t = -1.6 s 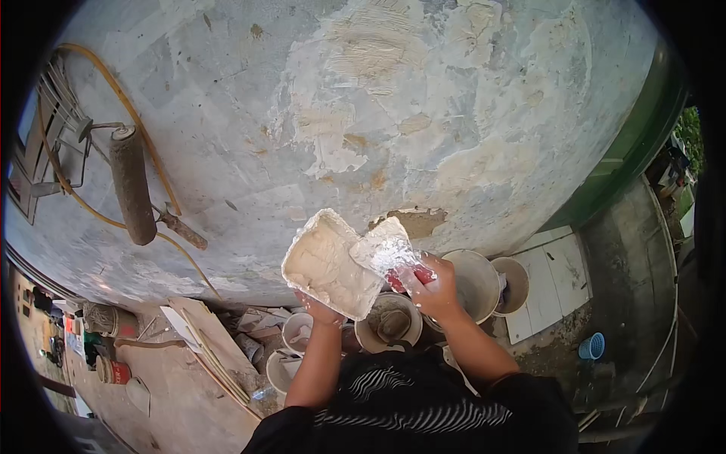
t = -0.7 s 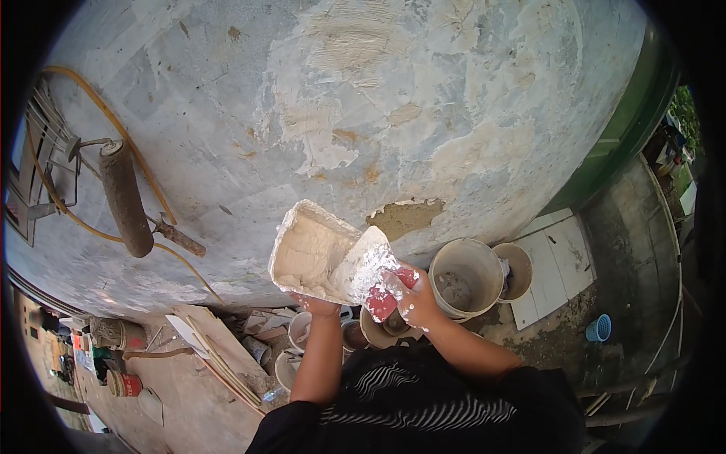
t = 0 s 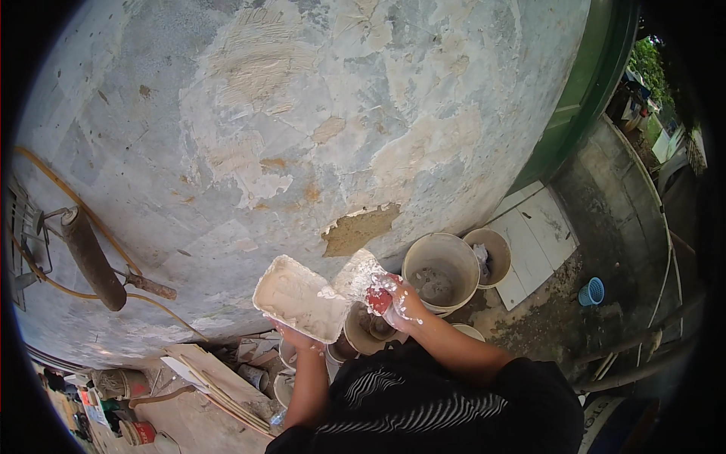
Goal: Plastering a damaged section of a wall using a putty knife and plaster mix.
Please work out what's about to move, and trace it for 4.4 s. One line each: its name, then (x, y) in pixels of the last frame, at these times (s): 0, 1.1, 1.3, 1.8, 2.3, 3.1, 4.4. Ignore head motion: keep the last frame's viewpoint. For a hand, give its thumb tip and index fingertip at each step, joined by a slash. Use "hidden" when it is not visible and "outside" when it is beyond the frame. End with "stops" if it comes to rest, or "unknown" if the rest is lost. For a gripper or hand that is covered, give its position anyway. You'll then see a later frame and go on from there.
white rectangular plaster tub: (302, 299) (292, 299) (292, 298) (290, 296) (285, 310) (288, 318) (317, 285)
red-handled putty knife: (365, 281) (415, 208) (416, 214) (418, 196) (414, 216) (404, 227) (377, 273)
right hand: (381, 278)/(376, 276) (426, 205)/(418, 202) (429, 216)/(420, 213) (428, 194)/(418, 193) (422, 214)/(414, 213) (410, 224)/(401, 225) (393, 288)/(396, 275)

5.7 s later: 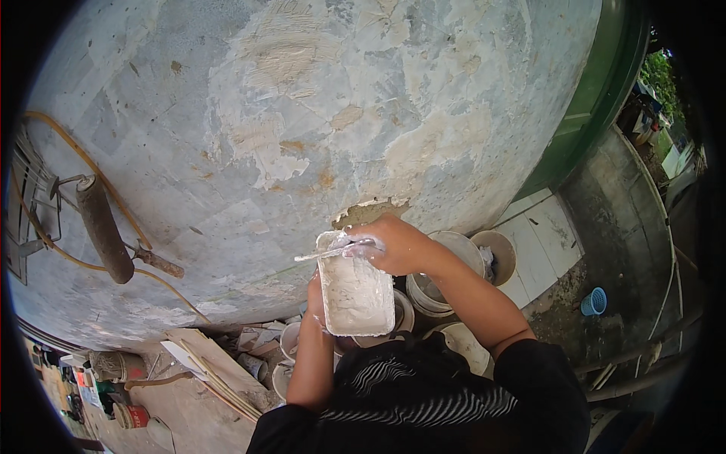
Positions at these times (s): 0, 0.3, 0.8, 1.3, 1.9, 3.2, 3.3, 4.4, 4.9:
white rectangular plaster tub: (355, 285) (351, 285) (346, 271) (317, 259) (322, 251) (326, 263) (325, 263) (345, 275) (325, 274)
red-handled putty knife: (339, 251) (336, 257) (337, 284) (343, 258) (318, 284) (336, 256) (331, 263) (344, 258) (330, 261)
left hand: (326, 260)/(353, 252) (322, 265)/(348, 255) (316, 260)/(339, 251) (283, 267)/(303, 238) (285, 278)/(294, 251) (290, 278)/(307, 249) (290, 277)/(306, 248) (308, 272)/(323, 250) (289, 275)/(307, 252)
right hand: (363, 255)/(346, 235) (361, 262)/(340, 245) (359, 285)/(342, 271) (354, 262)/(356, 246) (327, 296)/(325, 276) (351, 266)/(335, 248) (347, 272)/(331, 255) (353, 258)/(348, 224) (341, 262)/(340, 227)

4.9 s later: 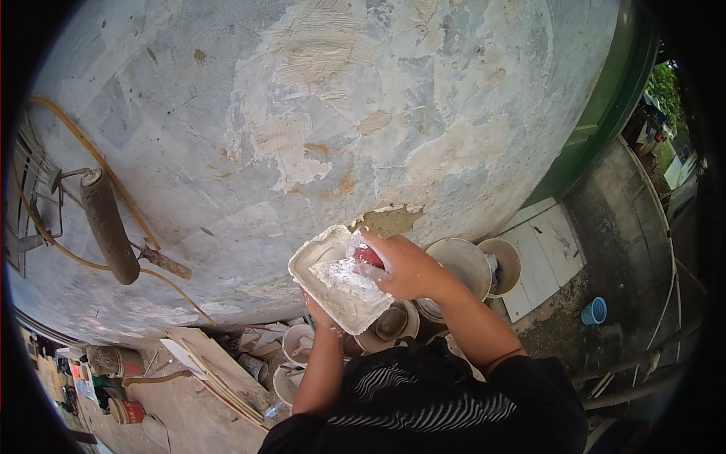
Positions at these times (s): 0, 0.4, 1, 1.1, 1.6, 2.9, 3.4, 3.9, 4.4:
white rectangular plaster tub: (340, 280) (328, 275) (324, 257) (331, 256) (347, 254) (314, 284) (315, 285) (317, 286) hidden
red-handled putty knife: (352, 269) (355, 257) (363, 265) (367, 264) (383, 267) (428, 222) (457, 200) (433, 219) (453, 209)
left hand: (304, 280)/(322, 257) (295, 287)/(309, 257) (285, 276)/(301, 241) (287, 275)/(304, 238) (326, 276)/(326, 239) (284, 290)/(295, 268) unknown
right hand: (363, 270)/(362, 234) (365, 258)/(374, 248) (374, 273)/(366, 267) (377, 271)/(368, 266) (393, 263)/(382, 261) (440, 216)/(431, 214) (471, 202)/(459, 200) (438, 220)/(436, 217) (463, 215)/(459, 212)

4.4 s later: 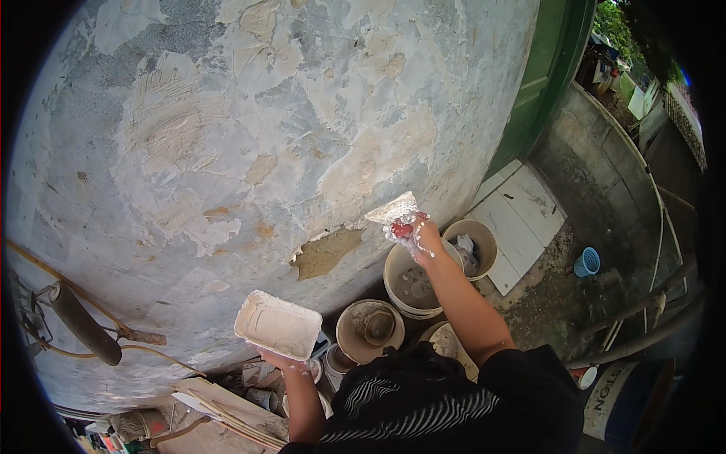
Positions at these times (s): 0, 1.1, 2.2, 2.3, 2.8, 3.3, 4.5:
white rectangular plaster tub: hidden (273, 333) hidden hidden (272, 340) (276, 336) (280, 315)
red-handled putty knife: (396, 215) (388, 213) (382, 214) (387, 220) (382, 217) (383, 227) (340, 303)
right hand: (408, 218)/(403, 216) (397, 215)/(389, 213) (389, 221)/(386, 216) (397, 223)/(391, 222) (391, 210)/(383, 210) (387, 224)/(382, 225) (353, 316)/(348, 304)

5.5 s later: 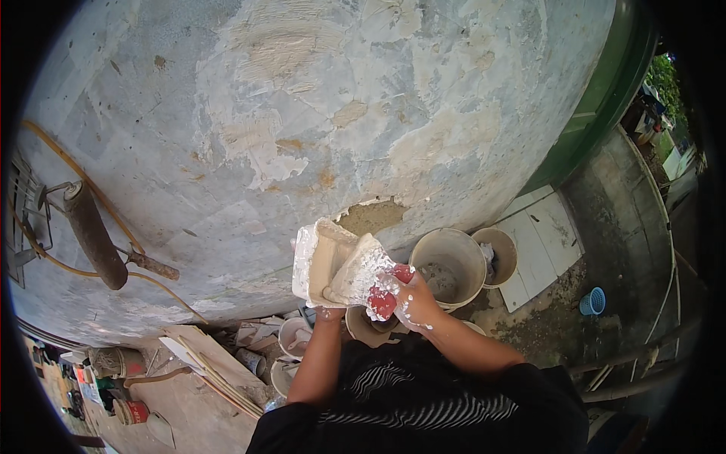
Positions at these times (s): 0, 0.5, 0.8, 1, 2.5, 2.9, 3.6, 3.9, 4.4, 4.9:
white rectangular plaster tub: (327, 264) (313, 274) (283, 292) (282, 298) hidden hidden (287, 305) stops
red-handled putty knife: (369, 277) (372, 261) (385, 240) (378, 230) (368, 218) (397, 203) (398, 202) (390, 220) (412, 195) (398, 210)
left hand: (307, 269)/(317, 239) (313, 290)/(295, 269) (252, 312)/(260, 284) (249, 319)/(259, 290) unknown
right hand: (382, 274)/(370, 271) (390, 260)/(383, 258) (396, 242)/(387, 239) (393, 234)/(381, 232) (383, 220)/(371, 219) (410, 207)/(399, 203) (412, 204)/(401, 199) (401, 221)/(391, 217) (420, 192)/(411, 188) (402, 214)/(393, 211)

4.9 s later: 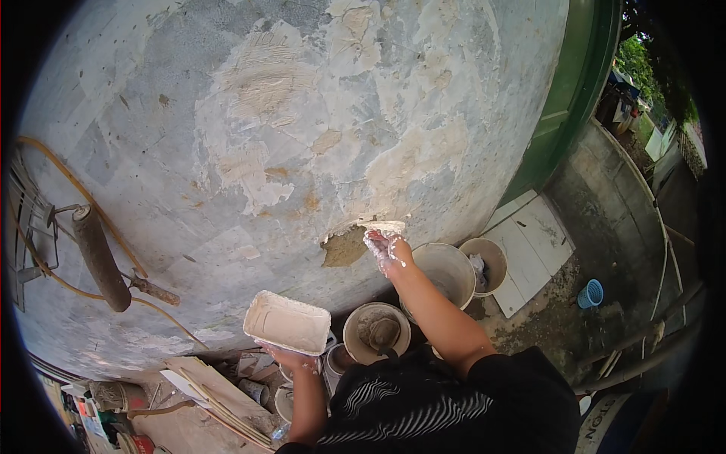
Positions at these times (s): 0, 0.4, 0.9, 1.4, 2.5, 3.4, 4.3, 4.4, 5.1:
red-handled putty knife: (381, 228) (382, 223) (394, 209) (385, 227) (384, 227) (378, 219) (378, 204) (380, 202) (377, 217)
right hand: (385, 232)/(377, 230) (382, 221)/(374, 220) (404, 213)/(395, 210) (395, 232)/(383, 231) (392, 231)/(379, 231) (380, 227)/(379, 222) (387, 204)/(374, 205) (391, 203)/(379, 204) (389, 221)/(379, 220)

